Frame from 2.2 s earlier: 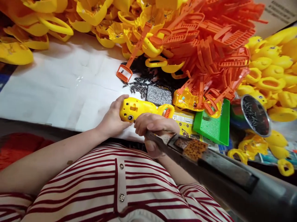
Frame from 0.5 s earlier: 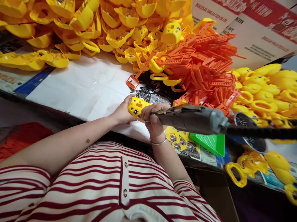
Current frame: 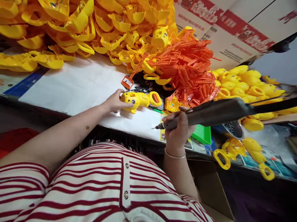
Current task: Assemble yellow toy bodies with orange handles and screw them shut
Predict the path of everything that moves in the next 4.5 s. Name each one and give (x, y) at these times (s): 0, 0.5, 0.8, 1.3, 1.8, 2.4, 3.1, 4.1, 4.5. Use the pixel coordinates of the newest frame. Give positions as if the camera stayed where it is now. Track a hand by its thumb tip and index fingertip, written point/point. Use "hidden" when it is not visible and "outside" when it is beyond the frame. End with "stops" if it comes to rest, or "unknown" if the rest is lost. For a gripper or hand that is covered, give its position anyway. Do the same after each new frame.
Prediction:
assembled yellow toy: (140, 100) (131, 103) (122, 105) (123, 108) (118, 106) (118, 105) (122, 108) hidden hidden
gray electric screwdriver: (209, 113) (222, 143) stops
left hand: (134, 106)/(125, 93) (123, 99)/(120, 102) (112, 99)/(112, 101) (112, 102)/(111, 104) (112, 112)/(116, 97) (113, 111)/(117, 96) (114, 113)/(118, 98) (107, 110)/(104, 101) (106, 113)/(107, 106)
right hand: (183, 111)/(182, 109) (138, 125)/(144, 109) (131, 110)/(131, 100) (130, 112)/(131, 108) (120, 111)/(123, 102) (117, 108)/(121, 100) (126, 112)/(129, 105) unknown

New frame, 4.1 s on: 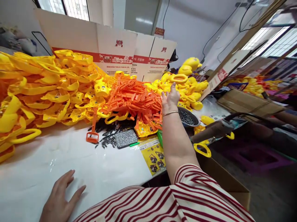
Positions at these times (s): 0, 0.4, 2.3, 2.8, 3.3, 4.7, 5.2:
yellow toy half-shell with speaker: hidden hidden (36, 176) (35, 180) (44, 178) (77, 175) (59, 137)
left hand: (80, 185)/(73, 172) (82, 186)/(79, 175) (70, 179)/(62, 174) (55, 185)/(47, 176) (32, 179)/(35, 159) (78, 181)/(68, 159) (48, 145)/(41, 132)

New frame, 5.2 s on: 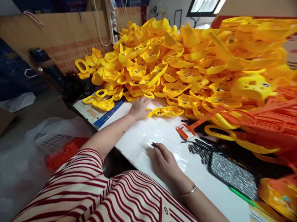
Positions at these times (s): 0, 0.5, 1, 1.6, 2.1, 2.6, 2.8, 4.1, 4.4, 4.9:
plain yellow toy half-shell: (102, 104) (114, 120) (157, 156) (166, 153) (161, 159) (165, 165) (165, 165) (172, 164) stops
small black plastic lever: (154, 145) (160, 140) (176, 140) (200, 139) (173, 152) (154, 143) (151, 147) hidden hidden hidden
small black plastic lever: hidden hidden hidden (212, 145) (189, 153) (183, 149) (175, 148) (186, 143) (178, 145) (179, 147)
left hand: (149, 110)/(151, 99) (127, 131)/(122, 129) (151, 164)/(162, 146) (172, 169)/(165, 138) (166, 147)/(163, 133) (167, 149)/(162, 150) (164, 153)/(160, 152) (179, 175)/(173, 173) (180, 177)/(173, 176) (180, 179)/(174, 178)
right hand: (151, 148)/(147, 148) (160, 144)/(159, 146) (206, 143)/(203, 141) (205, 145)/(208, 150) (190, 163)/(186, 163) (185, 167)/(183, 167) (185, 165)/(178, 160) (191, 145)/(192, 143) (186, 149)/(186, 147) (182, 152)/(182, 154)

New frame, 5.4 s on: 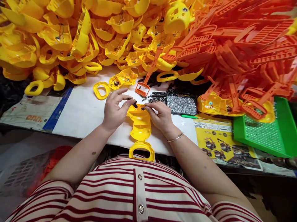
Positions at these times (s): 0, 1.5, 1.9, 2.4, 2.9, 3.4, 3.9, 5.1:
plain yellow toy half-shell: (141, 128) (141, 128) (141, 126) (139, 124) (139, 127) (138, 127) (137, 127) (134, 127)
orange plastic handle: (150, 74) (150, 74) (150, 74) (159, 67) (149, 125) (150, 125) (147, 132) (138, 129)
small black plastic lever: (134, 104) (137, 107) (129, 108) stops
left hand: (133, 100)/(132, 100) (137, 106)/(140, 107) (140, 115)/(137, 99) (135, 114)/(132, 99) (130, 118)/(128, 101) (129, 118)/(127, 102) (131, 120)/(128, 102) (128, 120)/(124, 106)
right hand: (146, 107)/(143, 107) (143, 106)/(140, 105) (151, 95)/(150, 89) (153, 69)/(149, 75) (148, 130)/(143, 120) (149, 126)/(145, 118) (141, 127)/(139, 128) (139, 137)/(140, 130)

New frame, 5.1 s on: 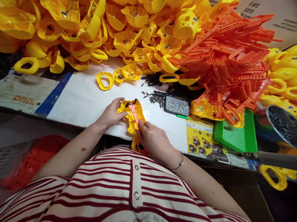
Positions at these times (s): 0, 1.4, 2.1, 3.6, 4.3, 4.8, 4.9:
plain yellow toy half-shell: (134, 121) (128, 113) (131, 113) (130, 114) (130, 111) (135, 109) (134, 109)
orange plastic handle: (137, 123) (131, 118) (134, 119) (133, 120) (137, 119) stops
left hand: (129, 113)/(126, 99) (134, 107)/(135, 104) (137, 107)/(136, 103) (137, 107)/(135, 100) (140, 107)/(134, 94) (144, 109)/(130, 89) (144, 108)/(130, 89)
right hand: (138, 130)/(138, 124) (152, 100)/(150, 103) (141, 98)/(142, 101) (130, 101)/(132, 100) (133, 94)/(135, 96) (135, 93)/(143, 100) (134, 93)/(143, 99)

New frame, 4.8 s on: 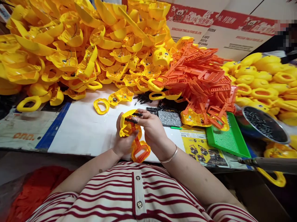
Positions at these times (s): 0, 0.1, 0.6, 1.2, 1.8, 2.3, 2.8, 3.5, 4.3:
yellow toy half-shell with speaker: (116, 98) (116, 98) (116, 98) (116, 98) (116, 98) (120, 106) (123, 112) (139, 112) (137, 114)
plain yellow toy half-shell: (131, 129) (131, 129) (134, 132) (136, 132) (105, 124) (80, 121) (108, 121) (116, 122) (116, 122)
orange plastic handle: (137, 141) (136, 140) (137, 139) (138, 138) (110, 129) (87, 126) (111, 124) (125, 142) (125, 142)
left hand: (140, 129)/(124, 112) (140, 128)/(125, 111) (143, 131)/(141, 125) (142, 131)/(140, 125) (111, 119)/(109, 113) (84, 116)/(86, 109) (108, 112)/(110, 108) (99, 116)/(90, 112) (140, 112)/(134, 107)
right hand: (129, 117)/(138, 121) (129, 117)/(137, 120) (134, 113)/(134, 110) (135, 110)/(135, 112) (123, 110)/(121, 105) (125, 123)/(123, 127) (126, 109)/(125, 111) (143, 110)/(141, 110) (143, 114)/(139, 111)

